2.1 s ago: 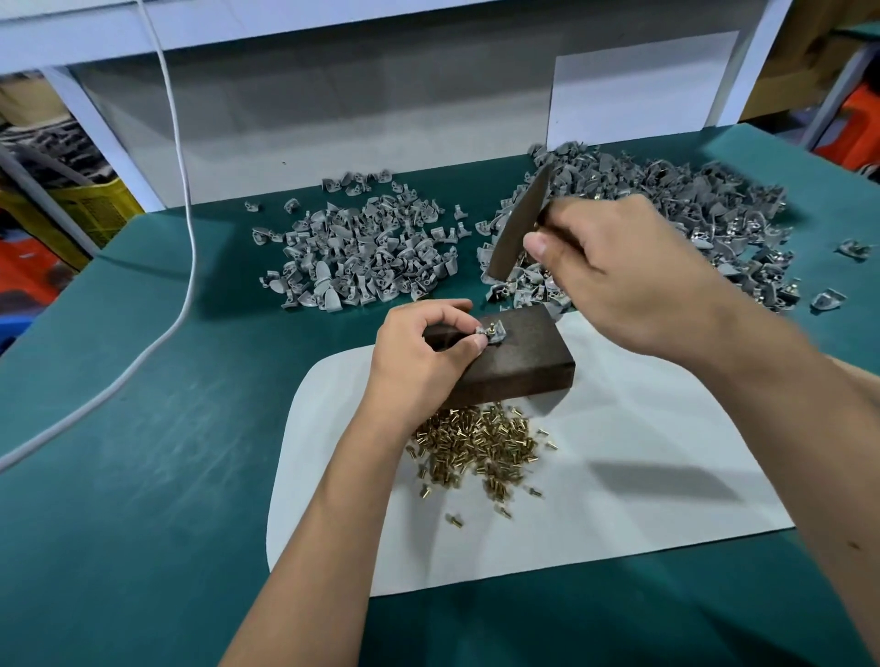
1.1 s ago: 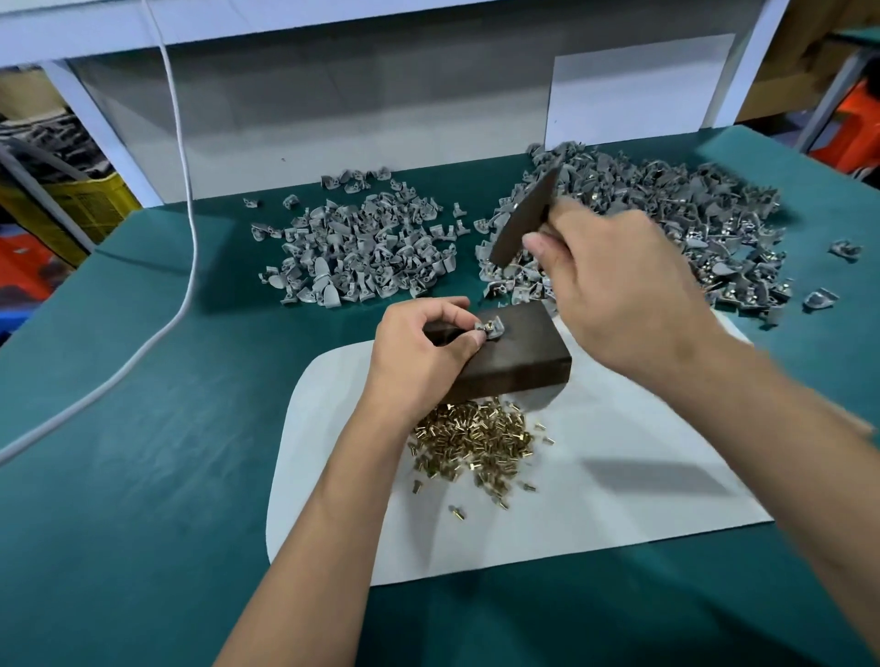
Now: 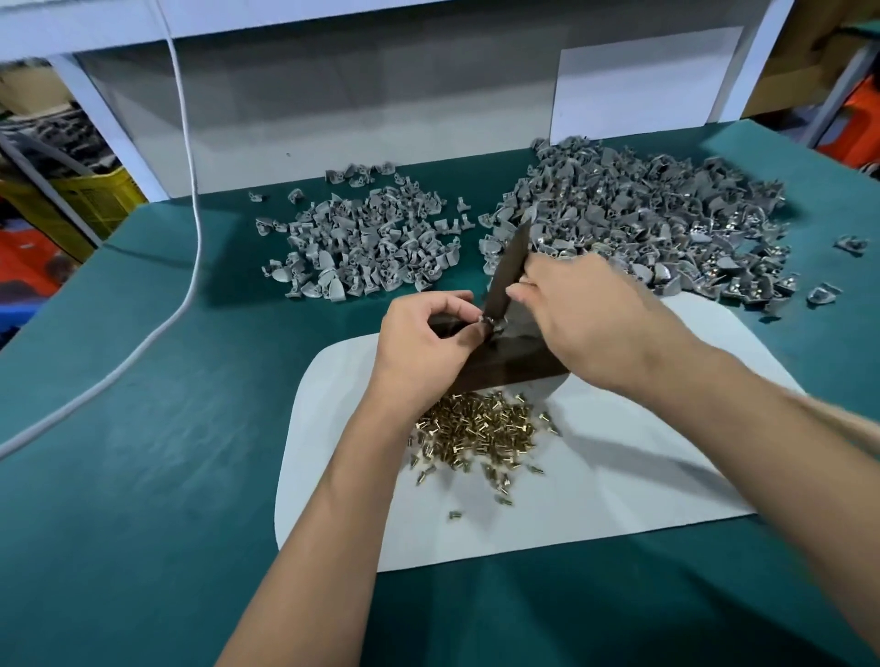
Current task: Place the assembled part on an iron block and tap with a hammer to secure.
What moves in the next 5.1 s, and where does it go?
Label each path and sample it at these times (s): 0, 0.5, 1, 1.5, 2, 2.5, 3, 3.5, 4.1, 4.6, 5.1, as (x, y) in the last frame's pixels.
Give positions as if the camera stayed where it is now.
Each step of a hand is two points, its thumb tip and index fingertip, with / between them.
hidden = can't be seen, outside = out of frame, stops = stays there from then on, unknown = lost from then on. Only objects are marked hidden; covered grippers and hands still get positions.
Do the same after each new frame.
hammer with wooden handle: (507, 272) (520, 259) (531, 258) (520, 264) (522, 289) (523, 269) (519, 275) (514, 282) (542, 244) (589, 331) (730, 363)
gray plastic part: (494, 326) (495, 320) (490, 319) (485, 317) (494, 321) (496, 323) (493, 319) (490, 318) (492, 325) (465, 308) (465, 303)
left hand: (484, 328)/(485, 327) (484, 325)/(485, 326) (478, 322)/(483, 326) (470, 314)/(478, 326) (485, 314)/(495, 309) (482, 321)/(490, 306) (477, 321)/(490, 309) (478, 320)/(489, 312) (480, 316)/(483, 313) (452, 314)/(451, 314) (456, 293)/(463, 290)
right hand: (514, 283)/(531, 298) (523, 265)/(541, 282) (538, 271)/(560, 296) (526, 275)/(543, 299) (530, 296)/(554, 320) (528, 280)/(547, 295) (522, 287)/(540, 301) (519, 289)/(543, 304) (545, 256)/(574, 288) (610, 340)/(625, 343) (509, 285)/(503, 279)

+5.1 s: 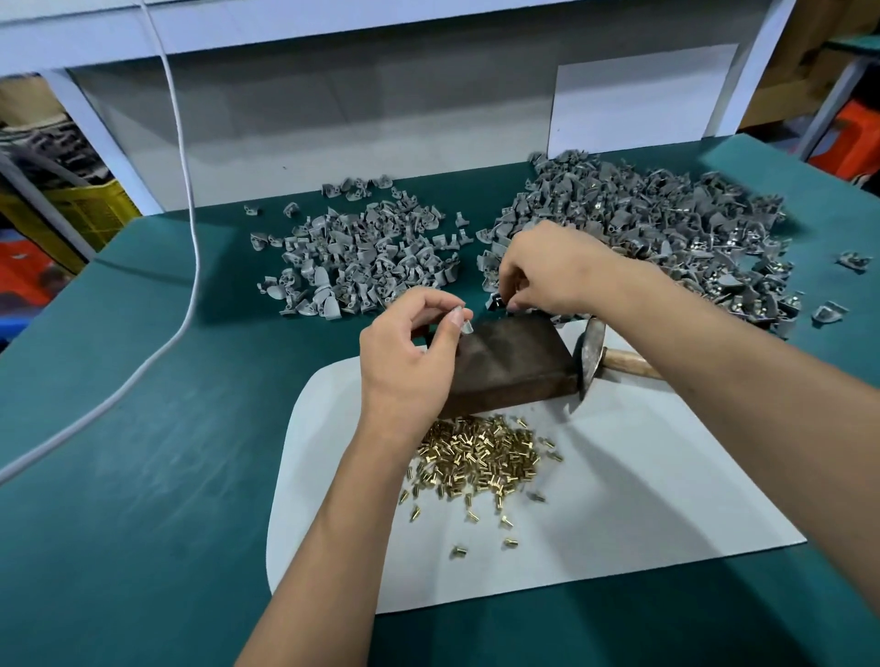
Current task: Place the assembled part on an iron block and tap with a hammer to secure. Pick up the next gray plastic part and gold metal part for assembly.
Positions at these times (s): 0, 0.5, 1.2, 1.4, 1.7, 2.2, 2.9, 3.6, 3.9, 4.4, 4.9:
gray plastic part: (465, 325) (461, 323) (479, 318) (489, 320) (491, 329) (495, 332) (490, 328) (502, 312) (500, 314) (506, 328) (493, 322)
left hand: (455, 315)/(463, 312) (451, 310)/(461, 308) (470, 332)/(477, 296) (479, 338)/(482, 304) (485, 342)/(486, 313) (490, 350)/(492, 322) (481, 344)/(486, 316) (500, 334)/(498, 307) (497, 333)/(501, 315) (502, 347)/(516, 319) (483, 331)/(484, 324)
right hand: (509, 303)/(502, 298) (509, 288)/(514, 290) (508, 335)/(493, 320) (504, 329)/(501, 300) (506, 330)/(505, 311) (518, 338)/(517, 328) (516, 327)/(505, 318) (524, 310)/(519, 309) (524, 314)/(517, 312) (527, 324)/(518, 321) (612, 347)/(623, 345)

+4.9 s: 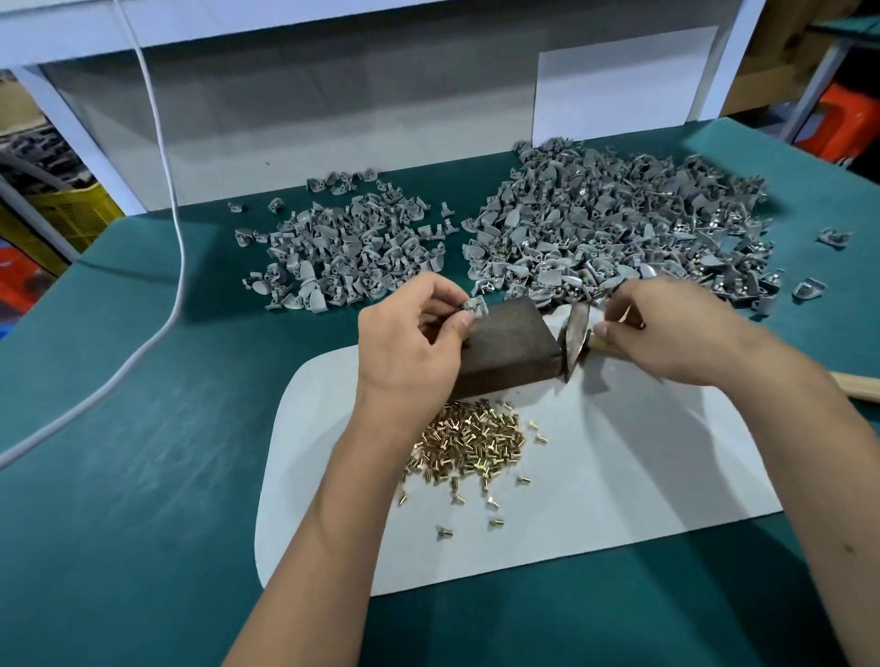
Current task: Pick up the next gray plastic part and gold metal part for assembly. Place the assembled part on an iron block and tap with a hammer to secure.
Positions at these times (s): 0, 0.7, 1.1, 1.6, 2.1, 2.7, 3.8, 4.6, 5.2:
hammer with wooden handle: (575, 340) (519, 271) (502, 273) (502, 235) (498, 267) (499, 275) (733, 360) stops
gray plastic part: (476, 307) (485, 326) (486, 330) (485, 326) (484, 327) (483, 332) (475, 323) hidden hidden
left hand: (466, 316)/(467, 308) (471, 335)/(470, 332) (472, 334)/(474, 331) (471, 334)/(472, 329) (473, 334)/(474, 333) (471, 335)/(474, 332) (461, 315)/(468, 324) (388, 309)/(408, 284) (399, 305)/(411, 282)
right hand: (596, 330)/(608, 327) (528, 280)/(555, 313) (507, 279)/(531, 296) (504, 251)/(517, 262) (509, 261)/(530, 280) (503, 282)/(527, 296) (478, 322)/(485, 316) (496, 311)/(499, 304) (365, 485)/(371, 486)

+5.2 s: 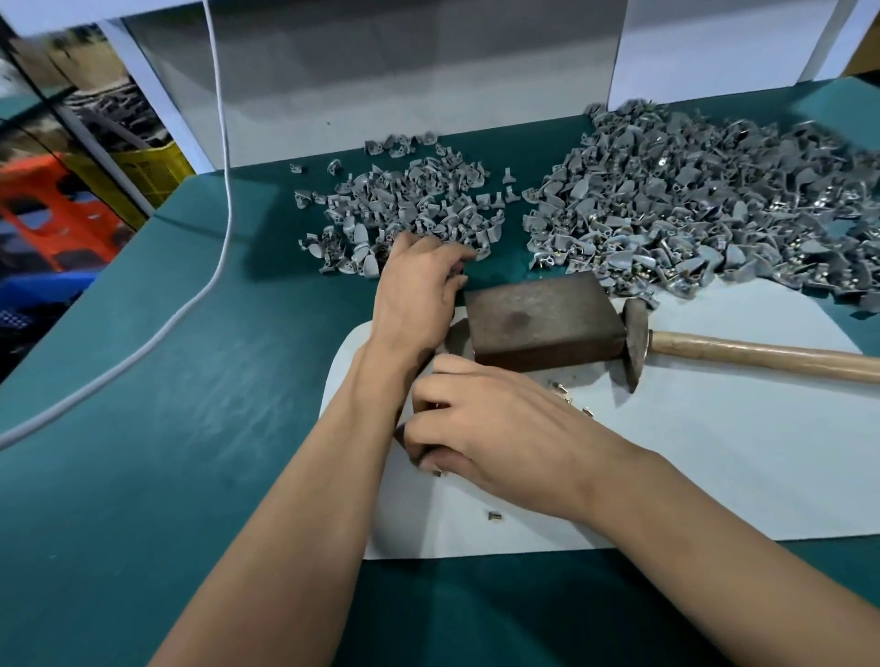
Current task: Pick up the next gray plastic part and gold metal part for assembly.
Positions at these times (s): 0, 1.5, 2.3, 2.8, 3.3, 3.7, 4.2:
gray plastic part: hidden (491, 243) (556, 263) (561, 269) stops
left hand: (454, 275)/(468, 252) (489, 250)/(494, 238) (568, 285)/(551, 257) (559, 296)/(557, 263) (561, 298)/(564, 268) (571, 300)/(569, 270) (572, 295)/(561, 263)
right hand: (413, 451)/(418, 453) (608, 263)/(603, 254) (577, 271)/(571, 259) (578, 267)/(573, 264) (585, 275)/(576, 280) (591, 271)/(577, 274) (587, 269)/(586, 262)

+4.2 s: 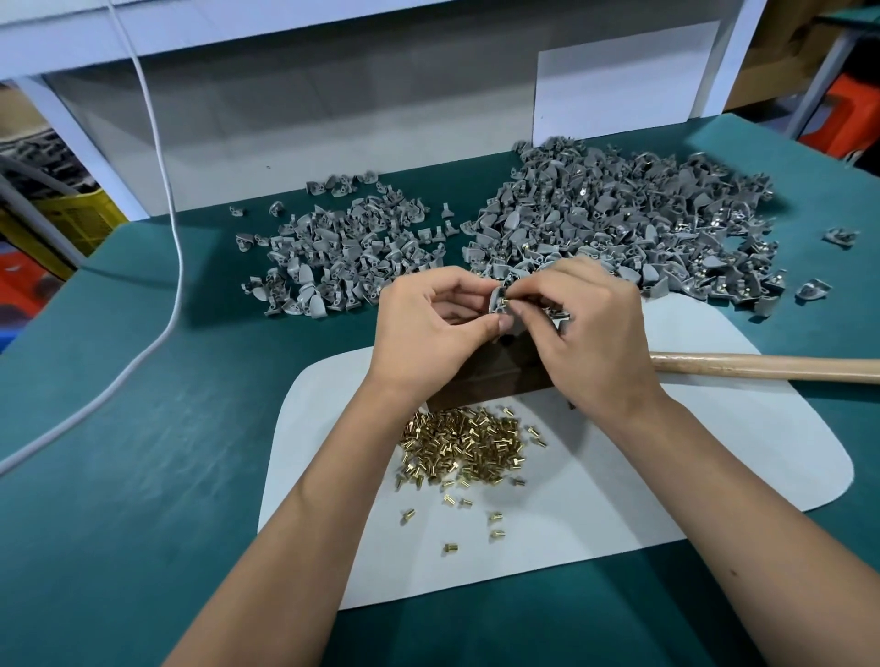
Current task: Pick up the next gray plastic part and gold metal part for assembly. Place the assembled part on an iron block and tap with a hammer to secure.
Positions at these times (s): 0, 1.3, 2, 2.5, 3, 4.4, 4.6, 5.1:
hammer with wooden handle: (743, 366) (743, 366) (570, 251) (486, 282) (487, 238) (485, 294) (546, 281) (651, 403)
gray plastic part: (498, 301) (487, 308) (474, 328) (472, 331) (476, 329) (476, 330) (476, 326) (477, 321)
gold metal rivet: (503, 303) (501, 306) (476, 324) (476, 325) (476, 326) (476, 327) (474, 320) (479, 317)
left hand: (508, 323)/(496, 294) (494, 324)/(488, 303) (468, 342)/(460, 331) (466, 342)/(464, 329) (467, 342)/(466, 329) (468, 343)/(465, 333) (469, 337)/(467, 328) (467, 327)/(467, 329)
right hand: (519, 298)/(517, 291) (515, 300)/(510, 303) (586, 262)/(583, 273) (503, 288)/(518, 300) (500, 251)/(516, 263) (510, 288)/(527, 299) (565, 283)/(572, 282) (551, 303)/(528, 296)

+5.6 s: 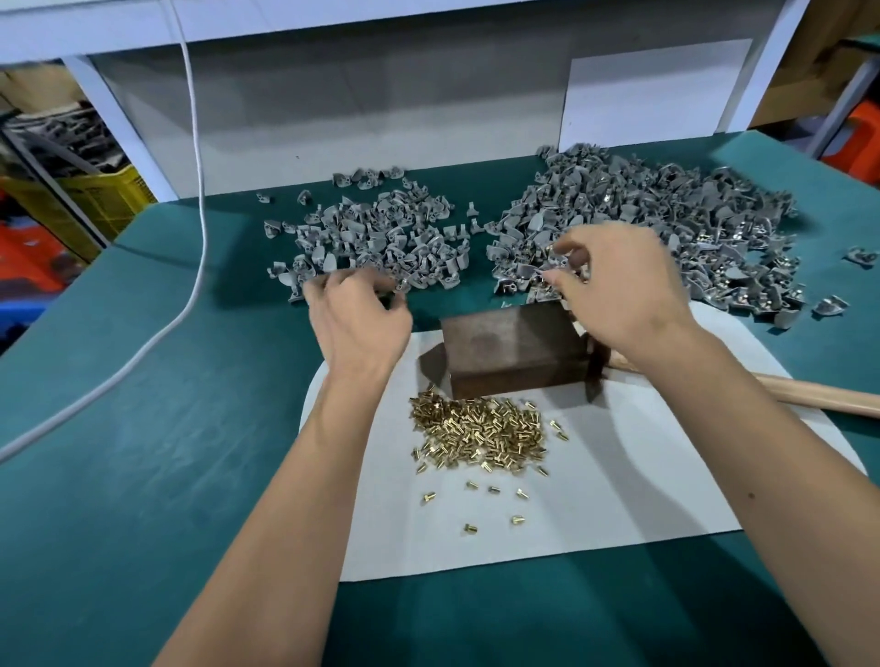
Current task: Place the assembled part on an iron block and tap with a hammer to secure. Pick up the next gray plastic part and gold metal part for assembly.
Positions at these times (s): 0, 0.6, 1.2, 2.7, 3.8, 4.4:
gray plastic part: hidden (391, 306) (447, 267) (511, 306) (529, 293) (533, 294)
gold metal rivet: (429, 498) hidden hidden (517, 313) (536, 294) hidden
left hand: (393, 293)/(393, 286) (390, 312)/(401, 293) (447, 280)/(448, 257) (515, 333)/(506, 302) (521, 321)/(515, 292) (527, 318)/(524, 302)
right hand: (543, 267)/(551, 243) (422, 497)/(413, 484) (483, 334)/(484, 332) (529, 315)/(535, 310) (550, 288)/(545, 290) (551, 296)/(546, 295)

